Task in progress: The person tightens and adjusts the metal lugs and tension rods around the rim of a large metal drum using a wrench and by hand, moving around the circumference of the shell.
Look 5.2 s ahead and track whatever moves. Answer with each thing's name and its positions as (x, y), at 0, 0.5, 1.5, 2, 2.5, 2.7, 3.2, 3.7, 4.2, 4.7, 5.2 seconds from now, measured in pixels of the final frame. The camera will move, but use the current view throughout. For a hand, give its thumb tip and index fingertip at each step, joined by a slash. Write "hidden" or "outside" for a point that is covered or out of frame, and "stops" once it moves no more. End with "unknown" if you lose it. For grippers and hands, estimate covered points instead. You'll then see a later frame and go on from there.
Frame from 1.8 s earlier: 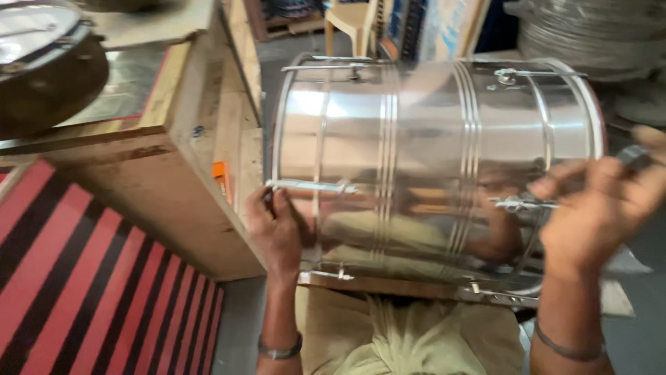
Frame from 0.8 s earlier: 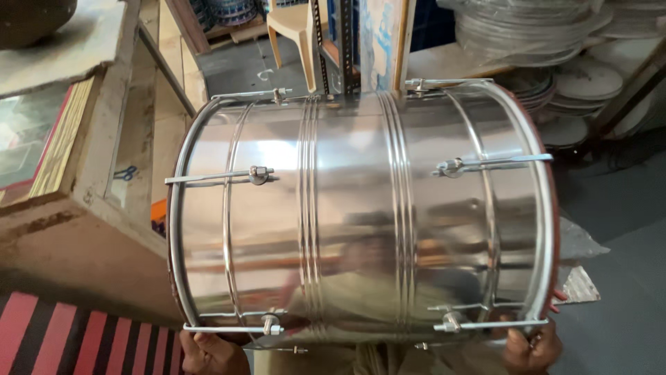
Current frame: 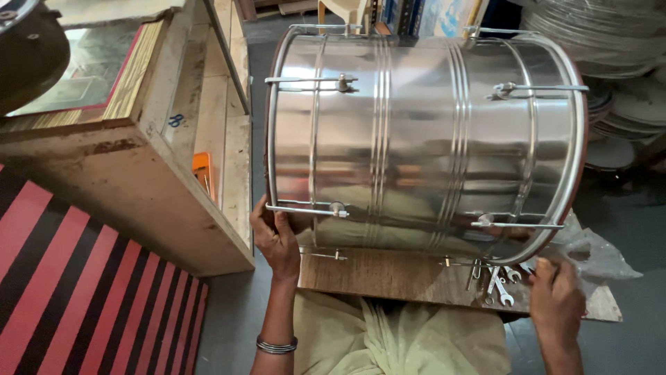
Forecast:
open-ended steel wrench: (529, 270) (426, 286) (378, 47) (357, 67) (352, 75) (359, 67) (358, 62) (371, 72) (373, 82) (358, 56) (338, 129)
left hand: (279, 211)/(270, 204) (278, 208)/(265, 196) (271, 215)/(276, 218) (275, 220)/(277, 227) (274, 222)/(275, 231) stops
right hand: (544, 265)/(546, 269) (422, 293)/(417, 281) (381, 29)/outside (365, 43)/(372, 14) (351, 58)/(356, 40) (358, 40)/(358, 33) (356, 47)/(356, 28) (369, 57)/(375, 42) (371, 78)/(376, 68) (353, 36)/(352, 22) (330, 131)/(331, 127)

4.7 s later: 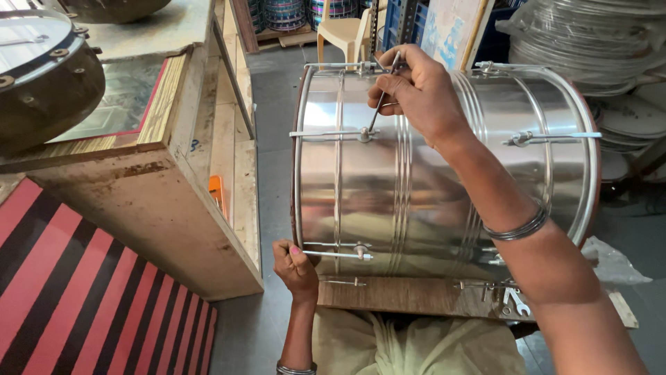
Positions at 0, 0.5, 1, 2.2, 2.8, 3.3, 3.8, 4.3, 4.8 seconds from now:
large shiny steel drum: (441, 173) (442, 172) (441, 174) (434, 171) (421, 173) (416, 175) (414, 174) stops
open-ended steel wrench: (384, 92) (369, 157) (384, 100) (428, 129) (555, 108) (538, 94) (581, 106) (537, 125) (540, 112)
left hand: (293, 247)/(295, 251) (293, 246)/(295, 251) (292, 246)/(294, 251) (289, 242)/(292, 246) (285, 240)/(287, 243) stops
right hand: (381, 75)/(379, 63) (361, 158)/(364, 155) (377, 89)/(379, 75) (424, 135)/(427, 129) (568, 89)/(572, 84) (537, 86)/(536, 83) (571, 100)/(575, 95) (518, 127)/(526, 121) (551, 99)/(550, 93)

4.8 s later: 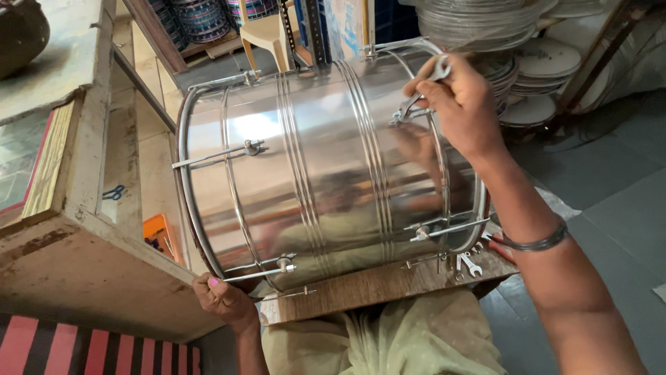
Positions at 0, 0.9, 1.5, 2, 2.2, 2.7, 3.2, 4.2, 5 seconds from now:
open-ended steel wrench: (421, 92) (420, 94) (447, 95) (442, 69) (433, 74) (418, 70) (411, 95) (437, 95) (416, 102)
right hand: (428, 76)/(425, 70) (419, 82)/(419, 80) (445, 97)/(456, 89) (440, 60)/(448, 35) (434, 59)/(443, 37) (418, 56)/(424, 19) (382, 113)/(398, 90) (420, 100)/(443, 81) (389, 122)/(406, 99)

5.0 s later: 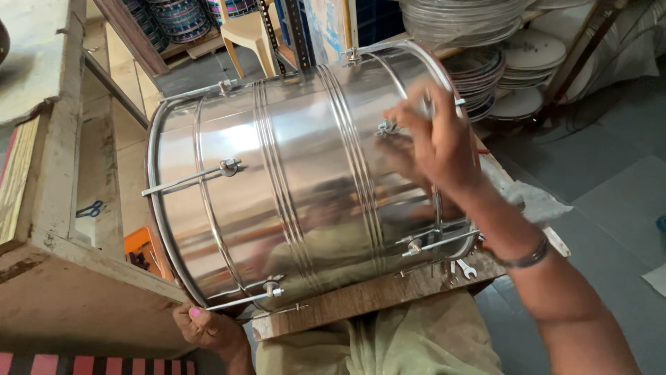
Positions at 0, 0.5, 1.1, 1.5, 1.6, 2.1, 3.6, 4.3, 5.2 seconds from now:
open-ended steel wrench: (408, 117) (410, 95) (413, 135) (412, 100) (402, 85) (423, 68) (436, 70) (418, 108) (409, 139)
right hand: (380, 137)/(398, 114) (404, 84)/(409, 66) (388, 152)/(405, 126) (404, 92)/(410, 87) (398, 72)/(399, 69) (418, 61)/(429, 31) (442, 61)/(448, 31) (417, 104)/(428, 82) (388, 152)/(406, 141)

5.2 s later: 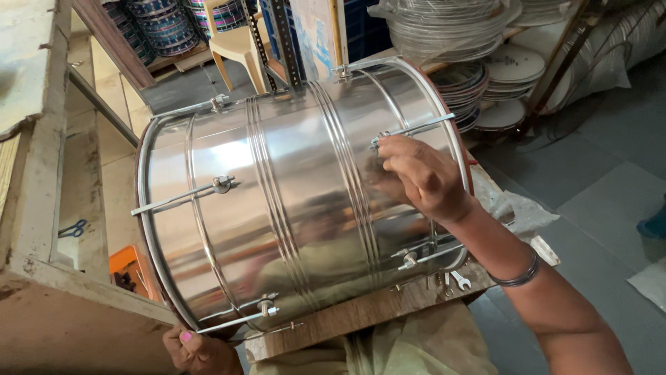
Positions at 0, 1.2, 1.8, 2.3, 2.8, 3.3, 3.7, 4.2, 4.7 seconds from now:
open-ended steel wrench: (398, 156) (403, 111) (398, 142) (397, 108) (397, 150) (404, 95) (395, 151) (397, 103) (388, 152)
right hand: (377, 169)/(395, 158) (398, 108)/(411, 86) (397, 139)/(407, 122) (403, 83)/(407, 64) (390, 150)/(402, 136) (405, 82)/(412, 65) (390, 147)/(400, 135) (400, 92)/(409, 73) (381, 145)/(389, 131)

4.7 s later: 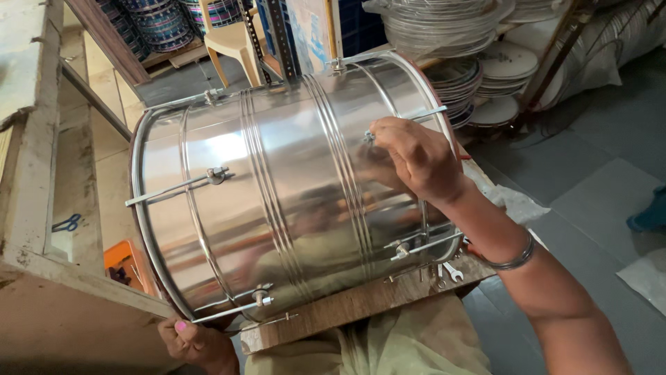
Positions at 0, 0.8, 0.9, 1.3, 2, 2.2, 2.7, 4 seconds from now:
large shiny steel drum: (298, 190) (294, 177) stops
open-ended steel wrench: (387, 144) (446, 168) (445, 202) (428, 249) (429, 204) (422, 247) (407, 205) (421, 253)
left hand: (180, 323)/(189, 320) (172, 306)/(185, 314) (170, 303)/(184, 312) (171, 298)/(184, 305) (164, 295)/(179, 305) (166, 297)/(180, 309) (165, 296)/(180, 308) (169, 302)/(188, 313)
right hand: (380, 137)/(387, 123) (452, 160)/(461, 130) (450, 199)/(462, 170) (424, 258)/(443, 247) (432, 201)/(440, 182) (415, 252)/(424, 241) (407, 196)/(407, 180) (407, 252)/(420, 244)

